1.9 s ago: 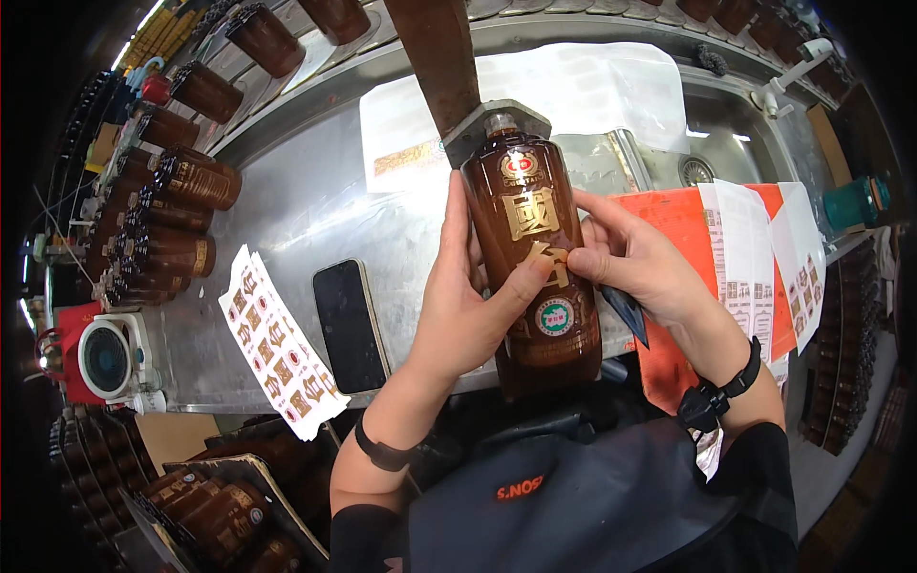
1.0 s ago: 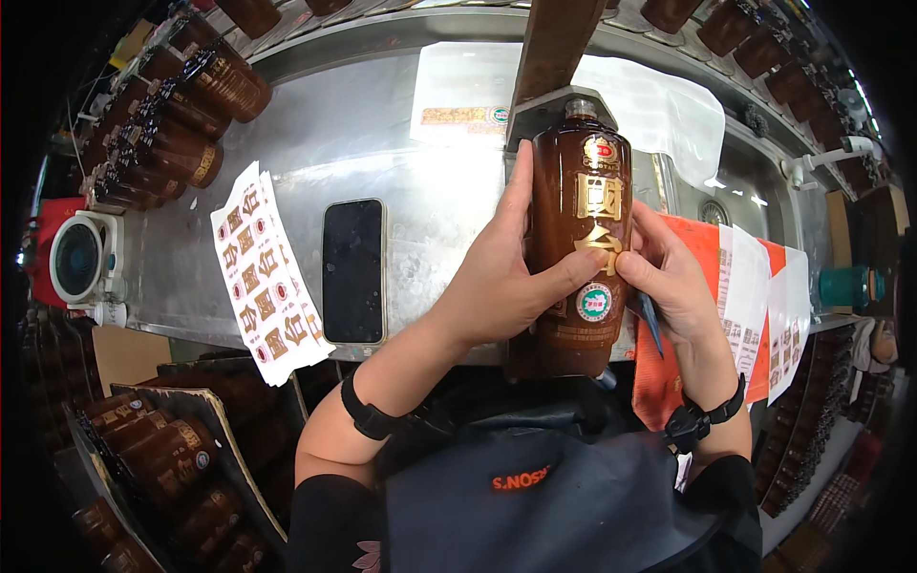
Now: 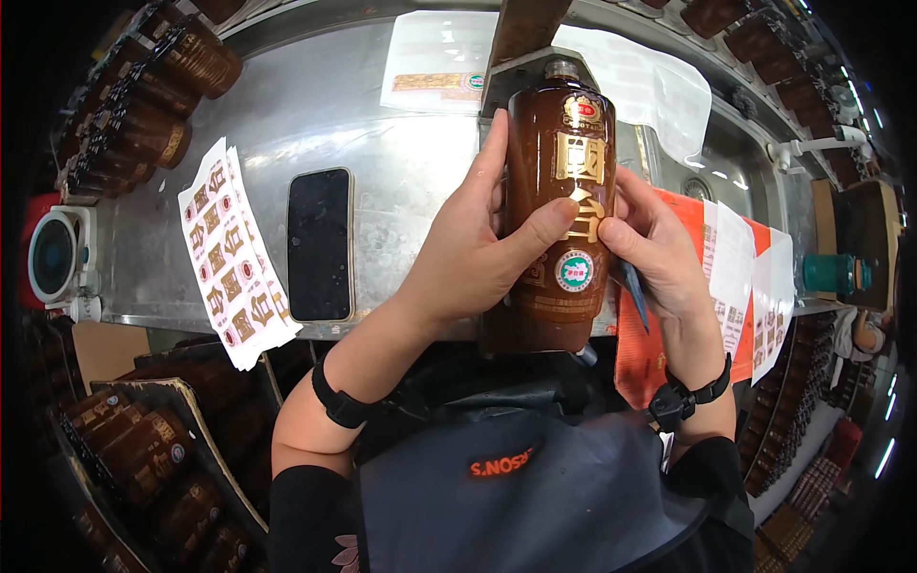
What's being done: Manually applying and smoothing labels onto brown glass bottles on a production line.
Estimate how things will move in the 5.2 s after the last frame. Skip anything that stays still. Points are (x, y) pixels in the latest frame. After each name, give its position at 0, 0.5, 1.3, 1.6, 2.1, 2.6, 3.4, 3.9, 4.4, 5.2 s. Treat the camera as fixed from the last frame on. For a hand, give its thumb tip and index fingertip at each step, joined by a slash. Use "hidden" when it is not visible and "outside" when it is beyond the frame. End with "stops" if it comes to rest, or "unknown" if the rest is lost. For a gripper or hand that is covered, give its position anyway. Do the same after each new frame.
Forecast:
blue plastic scraper: (633, 291) (640, 282) (663, 172) (625, 87) (650, 59) (596, 136) (623, 205) (626, 167) (571, 274) (651, 95)
right hand: (595, 219)/(590, 165) (602, 204)/(589, 160) (650, 121)/(623, 103) (626, 92)/(626, 60) (643, 84)/(644, 55) (621, 189)/(601, 167) (635, 211)/(634, 188) (641, 203)/(629, 178) (622, 270)/(584, 233) (640, 164)/(621, 133)

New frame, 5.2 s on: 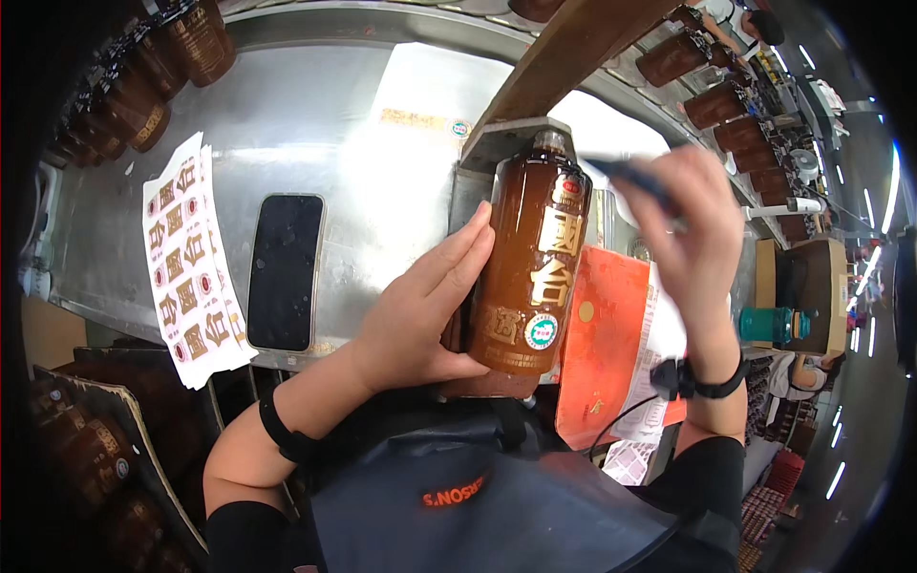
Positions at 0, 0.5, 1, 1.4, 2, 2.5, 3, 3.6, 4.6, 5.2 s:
brown glass bottle with gold lettering: (533, 258) (537, 253) (524, 254) (488, 248) (470, 246) (526, 240) (528, 256) (529, 251) (521, 241) (519, 243)
blue plastic scraper: (630, 178) (501, 410) (549, 314) (561, 177) (544, 175) (513, 351) (570, 247) hidden (508, 348) (493, 349)
left hand: (488, 356)/(497, 231) (496, 349)/(502, 227) (490, 347)/(494, 225) (459, 320)/(458, 217) (437, 312)/(437, 220) (484, 342)/(494, 223) (487, 351)/(497, 227) (482, 351)/(495, 227) (487, 353)/(490, 227) (489, 351)/(491, 220)
right hand: (607, 237)/(597, 208) (560, 401)/(538, 380) (585, 343)/(568, 307) (545, 229)/(564, 215) (521, 237)/(535, 229) (559, 319)/(552, 302) (594, 241)/(594, 217) (563, 308)/(551, 293) (560, 314)/(540, 296) (566, 320)/(544, 305)

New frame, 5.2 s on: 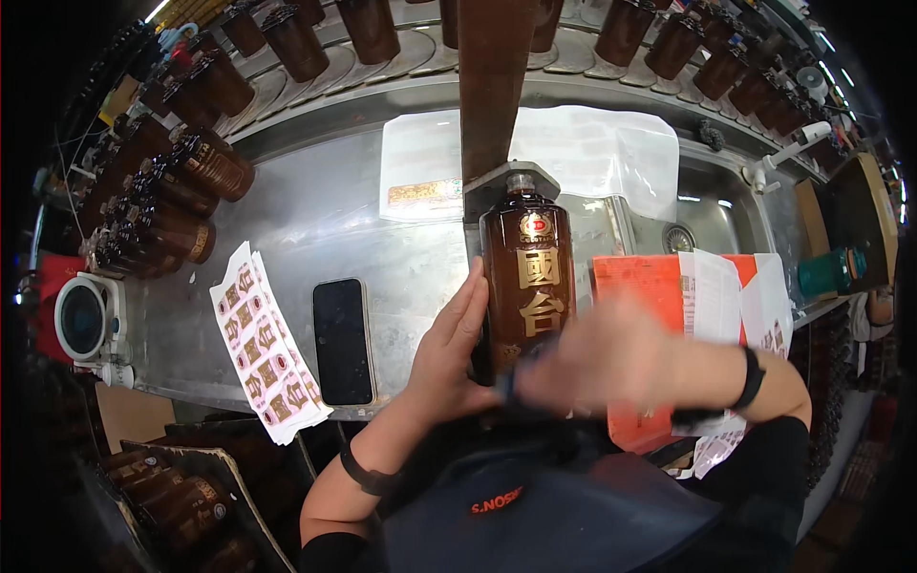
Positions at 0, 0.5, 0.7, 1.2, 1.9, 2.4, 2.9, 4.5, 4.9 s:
blue plastic scraper: (519, 380) (646, 238) (681, 191) (770, 319) (731, 339) (739, 294) (735, 278) (668, 329) (618, 287)
clear label with gold text panel: hidden hidden hidden (691, 382) (694, 356) (702, 317) (702, 292) (598, 330) (559, 277)
left hand: (529, 379)/(490, 270) (521, 374)/(484, 270) (531, 386)/(501, 278) (532, 369)/(539, 286) (536, 386)/(477, 286) (527, 384)/(471, 289) unknown
right hand: (584, 340)/(558, 332) (561, 394)/(552, 384) (677, 203)/(674, 184) (770, 278)/(760, 297) (704, 324)/(722, 293) (706, 284)/(701, 237) (703, 276)/(709, 258) (620, 283)/(607, 266) (567, 238)/(567, 231)

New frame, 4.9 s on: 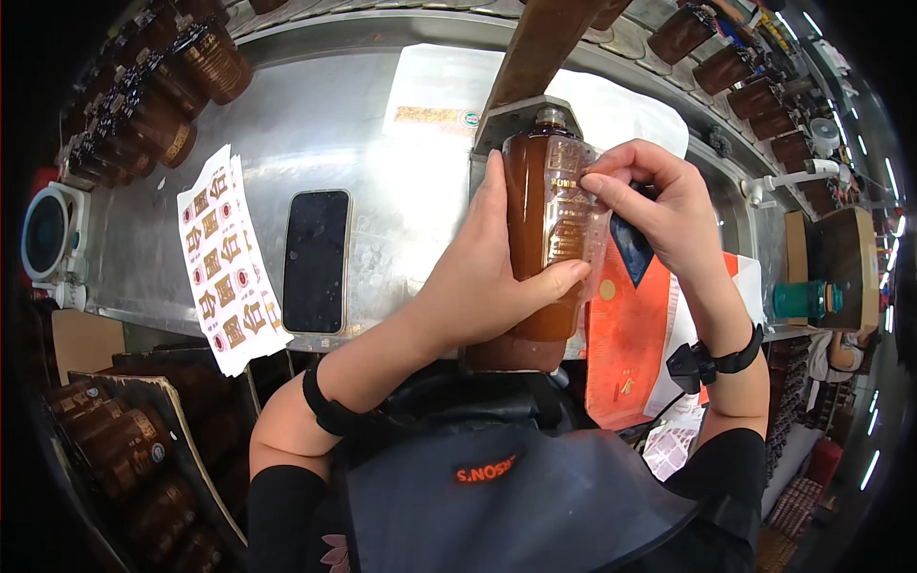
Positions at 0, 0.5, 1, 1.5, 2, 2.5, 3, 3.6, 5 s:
blue plastic scraper: (632, 244) (624, 243) (624, 234) (612, 262) (619, 281) (617, 246) (597, 233) (596, 238) (594, 173)
clear label with gold text panel: (572, 222) (560, 233) (555, 226) (552, 230) (559, 226) (553, 226) (526, 225) (530, 225) (550, 232)
left hand: (564, 267)/(499, 154) (560, 170)/(505, 134) (546, 141)/(529, 134) (555, 165)/(511, 135) (544, 199)/(547, 181) (541, 205)/(538, 189) (523, 162)/(533, 173) (544, 173)/(538, 175) (528, 315)/(491, 162)
right hand: (591, 183)/(589, 178) (583, 179)/(592, 185) (591, 162)/(593, 157) (579, 193)/(567, 159) (589, 215)/(573, 175) (612, 181)/(584, 173) (565, 171)/(548, 151) (562, 171)/(546, 156) (602, 172)/(584, 151)

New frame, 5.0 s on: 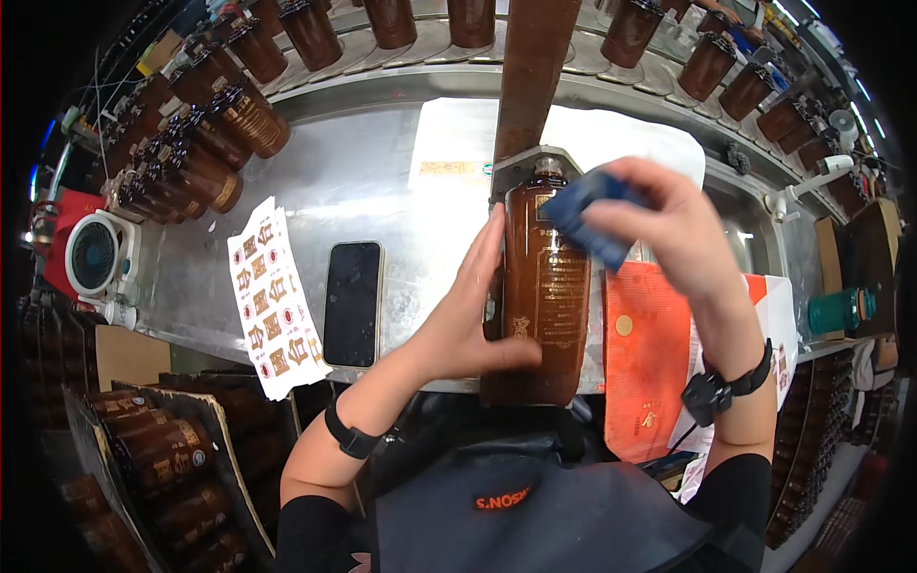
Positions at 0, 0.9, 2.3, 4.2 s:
blue plastic scraper: (590, 215) (581, 419) (578, 329) (642, 154)
left hand: (541, 351)/(502, 212) (549, 362)/(515, 226) (535, 362)/(509, 231) (529, 372)/(513, 235)
right hand: (595, 213)/(583, 194) (610, 414)/(587, 410) (614, 334)/(585, 325) (648, 169)/(642, 146)

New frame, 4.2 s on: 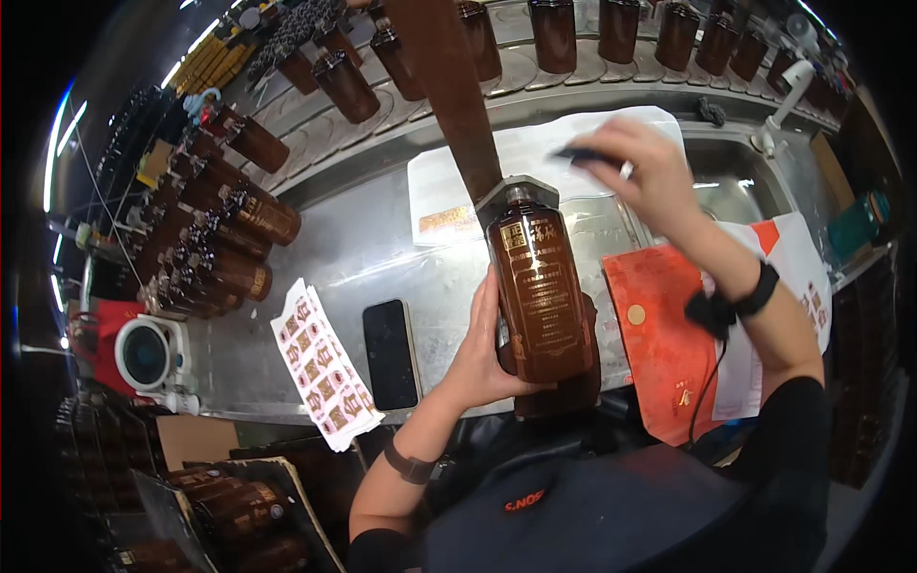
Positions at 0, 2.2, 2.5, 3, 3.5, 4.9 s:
blue plastic scraper: (580, 155) (616, 25) (650, 36) (740, 81) (709, 316) (598, 183)
plain brown glass bottle: hidden (609, 33) (621, 33) (673, 76) (625, 397) (552, 289)
left hand: (550, 380)/(498, 264) outside (541, 556)/(537, 521) unknown
right hand: (592, 166)/(577, 148) outside (616, 5)/(624, 2) (709, 19)/(730, 38) (624, 293)/(671, 280) (538, 179)/(536, 169)

